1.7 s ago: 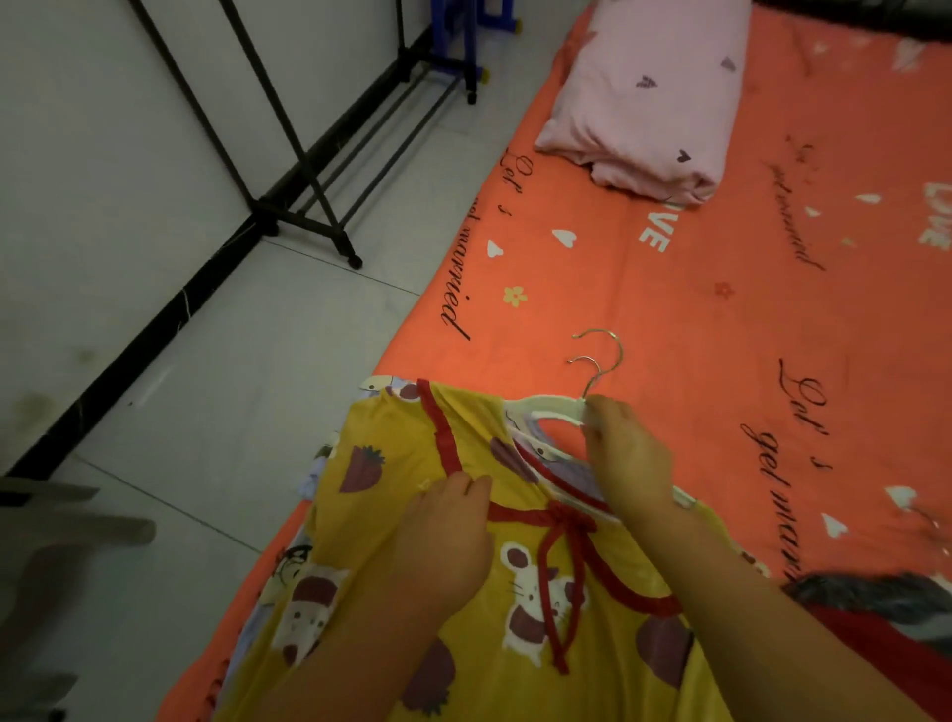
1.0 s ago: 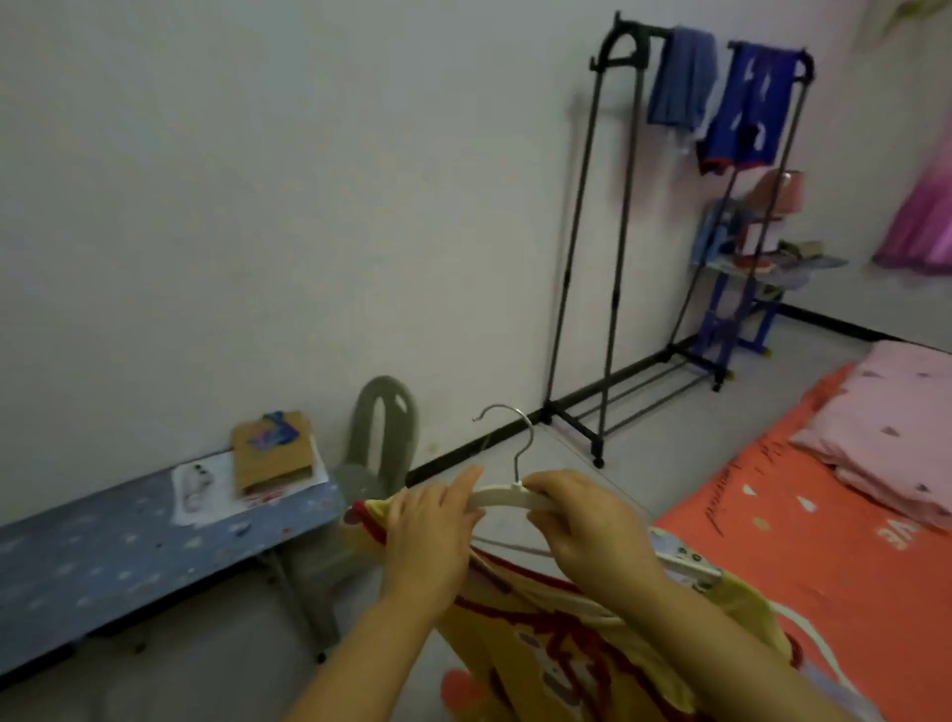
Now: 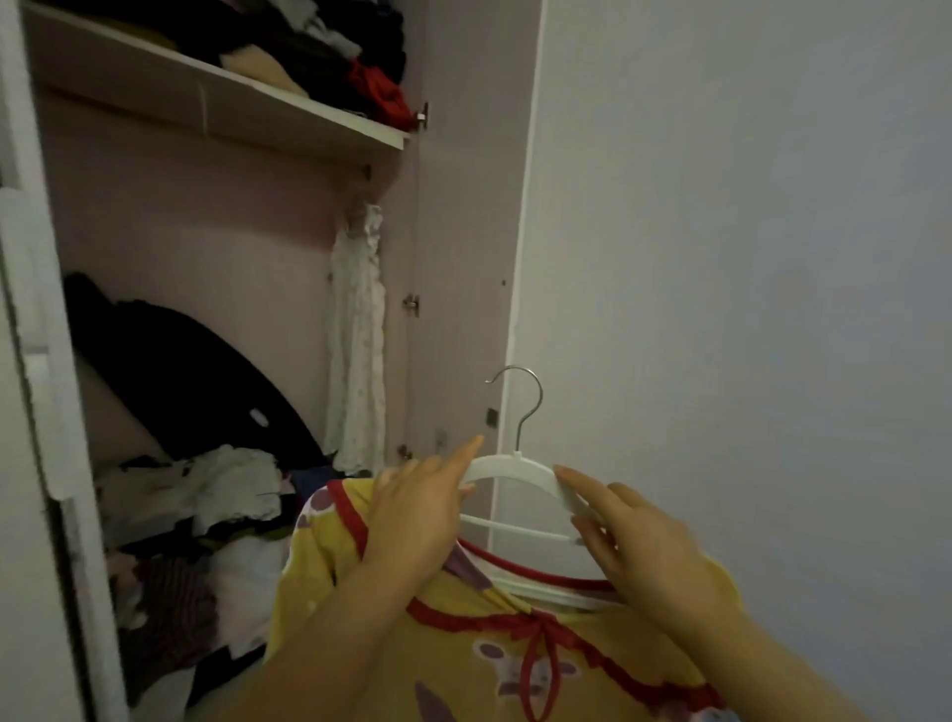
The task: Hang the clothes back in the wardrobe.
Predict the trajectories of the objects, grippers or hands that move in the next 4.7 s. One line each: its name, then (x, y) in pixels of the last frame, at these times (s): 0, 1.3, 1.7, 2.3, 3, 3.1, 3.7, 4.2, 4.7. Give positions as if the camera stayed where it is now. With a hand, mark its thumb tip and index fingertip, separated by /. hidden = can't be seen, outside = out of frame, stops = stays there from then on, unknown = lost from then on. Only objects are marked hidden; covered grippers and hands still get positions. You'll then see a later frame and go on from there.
yellow nightdress with red trim on hanger: (506, 655) (360, 362) (349, 320) (341, 278) (346, 268) (346, 271) (341, 303) (347, 323) (347, 323)
left hand: (468, 465)/(472, 416) (322, 307)/(317, 287) (324, 279)/(315, 256) (300, 262)/(294, 244) (294, 256)/(293, 240) (295, 258)/(294, 243) (311, 290)/(307, 276) (319, 374)/(313, 361) (380, 481)/(382, 469)
right hand: (571, 512)/(551, 461) (382, 310)/(375, 289) (369, 267)/(364, 251) (352, 212)/(350, 206) (354, 204)/(352, 201) (355, 206)/(354, 202) (344, 274)/(339, 265) (373, 389)/(374, 381) (443, 519)/(455, 506)

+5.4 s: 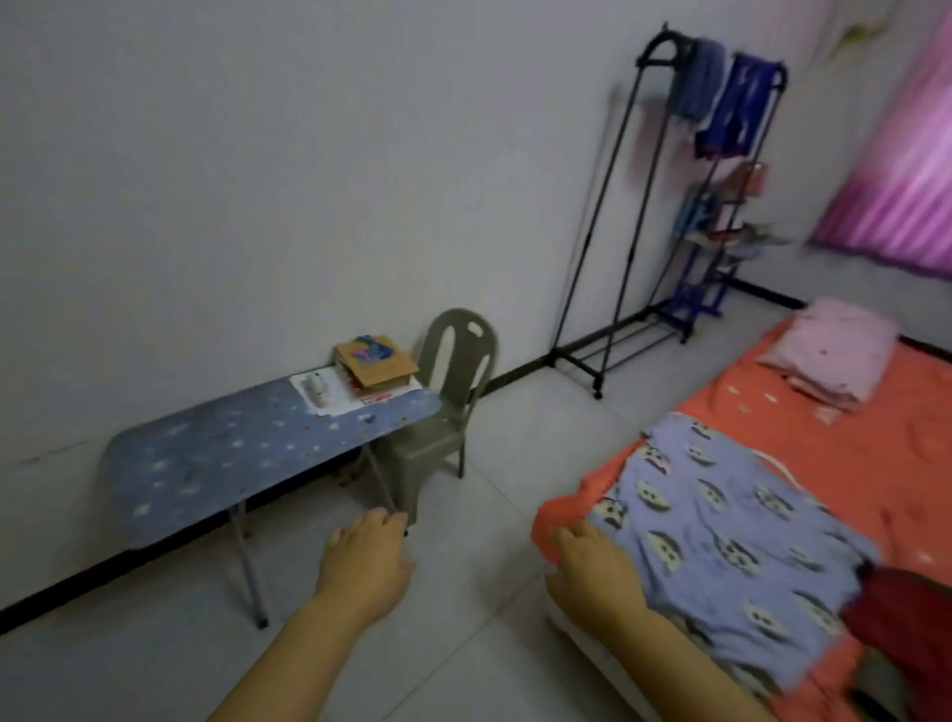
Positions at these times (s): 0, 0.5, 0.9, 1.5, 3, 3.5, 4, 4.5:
lavender cartoon-print nightdress on hanger: (729, 551) (729, 551) (729, 551) (729, 551) (739, 435) (602, 377) (229, 442) outside
left hand: (414, 543)/(405, 508) (717, 532)/(706, 503) (738, 472)/(733, 456) (744, 441)/(740, 432) (730, 363)/(727, 344) (540, 295)/(531, 272) outside unknown
right hand: (546, 565)/(549, 536) (805, 588)/(809, 559) (810, 529)/(816, 516) (795, 484)/(798, 480) (756, 374)/(750, 365) (592, 287)/(581, 261) (201, 317)/(131, 254) unknown

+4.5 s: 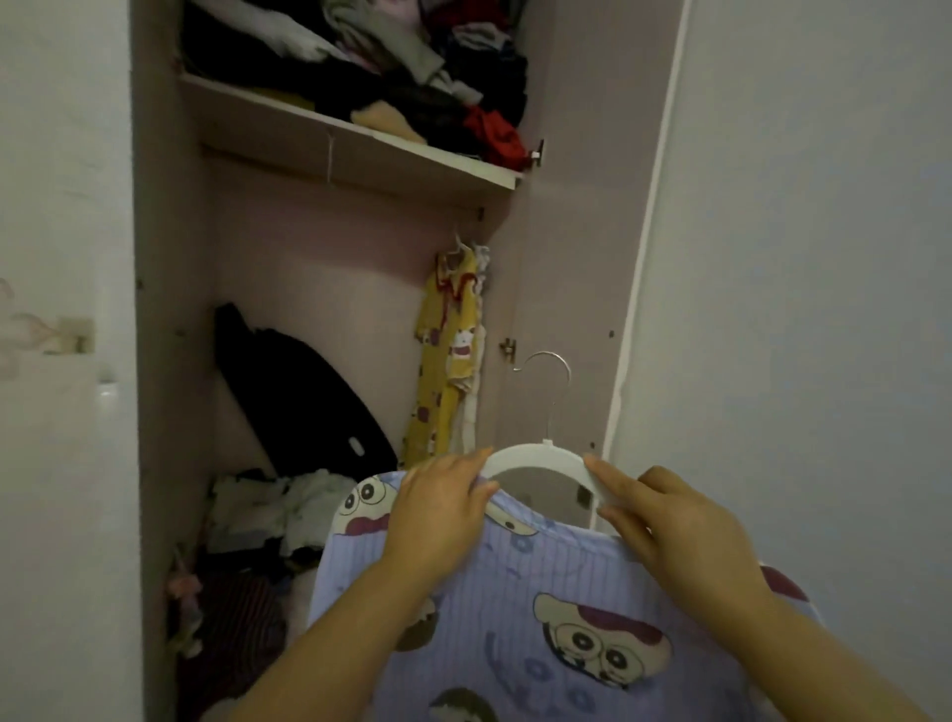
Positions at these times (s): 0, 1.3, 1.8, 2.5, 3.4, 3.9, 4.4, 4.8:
lavender cartoon-print nightdress on hanger: (543, 633) (426, 332) (437, 296) (436, 308) (427, 355) (427, 355) hidden hidden
left hand: (492, 467)/(497, 432) (400, 315)/(395, 291) (391, 297)/(391, 279) (387, 296)/(385, 278) (374, 460)/(369, 446) (428, 618)/(433, 588) outside unknown
right hand: (600, 508)/(582, 447) (440, 275)/(437, 267) (453, 239)/(448, 232) (441, 253)/(440, 242) (424, 478)/(426, 465) (496, 657)/(510, 624) outside unknown

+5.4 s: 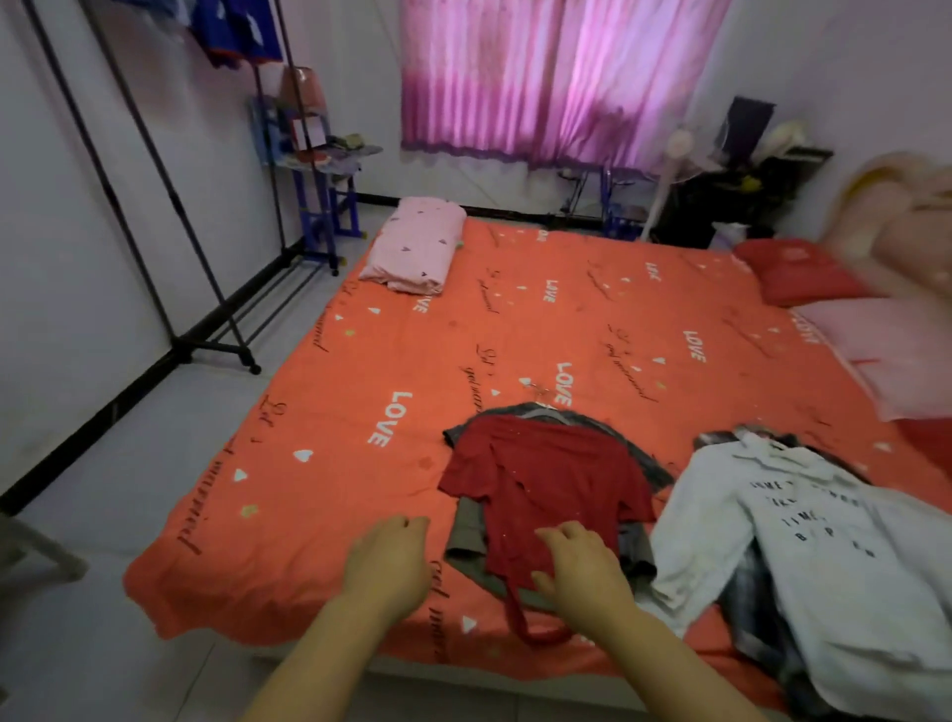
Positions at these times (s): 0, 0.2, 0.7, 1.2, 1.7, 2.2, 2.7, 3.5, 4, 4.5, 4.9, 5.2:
red short-sleeved top on hanger: (543, 491) (543, 491) (543, 491) (543, 491) (534, 506) (542, 473) (487, 430) outside hidden hidden hidden hidden
left hand: (435, 557)/(427, 511) (491, 507)/(482, 472) (512, 430)/(509, 408) (520, 417)/(511, 401) (520, 429)/(512, 413) (520, 409)/(511, 389) (444, 383)/(432, 352) unknown
right hand: (529, 565)/(533, 519) (565, 517)/(569, 482) (571, 447)/(578, 428) (565, 422)/(565, 412) (554, 418)/(556, 405) (552, 395)/(545, 385) (477, 356)/(459, 341) unknown

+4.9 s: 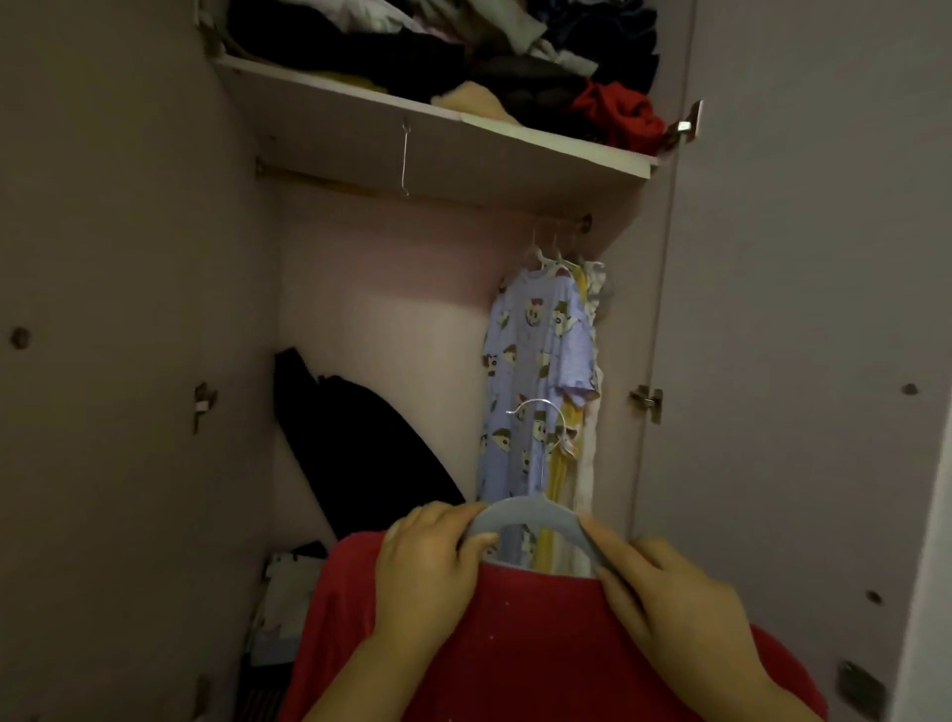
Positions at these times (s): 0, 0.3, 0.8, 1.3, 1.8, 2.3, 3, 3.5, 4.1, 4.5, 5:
red short-sleeved top on hanger: (528, 655) (520, 512) (504, 413) (511, 332) (512, 334) (508, 355) stops
left hand: (493, 530)/(489, 501) (470, 445)/(464, 418) (448, 371)/(443, 349) (443, 310)/(441, 291) (421, 313)/(419, 294) (422, 343)/(420, 324) (495, 567)/(494, 543) outside unknown
right hand: (598, 610)/(578, 527) (574, 471)/(561, 416) (536, 341)/(526, 315) (518, 252)/(513, 241) (517, 260)/(510, 251) (493, 331)/(493, 309) (582, 620)/(579, 587) outside unknown

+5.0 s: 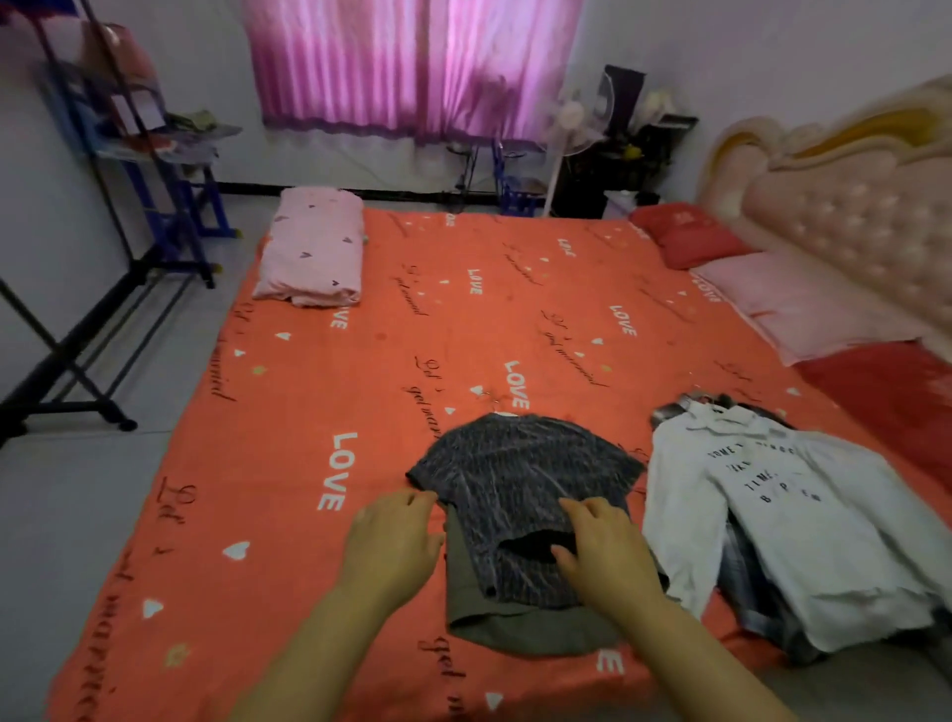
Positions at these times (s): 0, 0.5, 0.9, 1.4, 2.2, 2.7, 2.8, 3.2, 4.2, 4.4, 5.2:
dark gray speckled top on hanger: (524, 499) (524, 499) (524, 499) (521, 503) (459, 457) hidden hidden hidden hidden hidden hidden
left hand: (445, 519)/(441, 482) (496, 426)/(485, 405) (498, 421)/(485, 411) (488, 442)/(478, 432) (415, 435)/(399, 412) unknown
right hand: (548, 536)/(559, 486) (552, 442)/(554, 417) (525, 417)/(527, 408) (511, 413)/(509, 411) (449, 412)/(442, 405) unknown

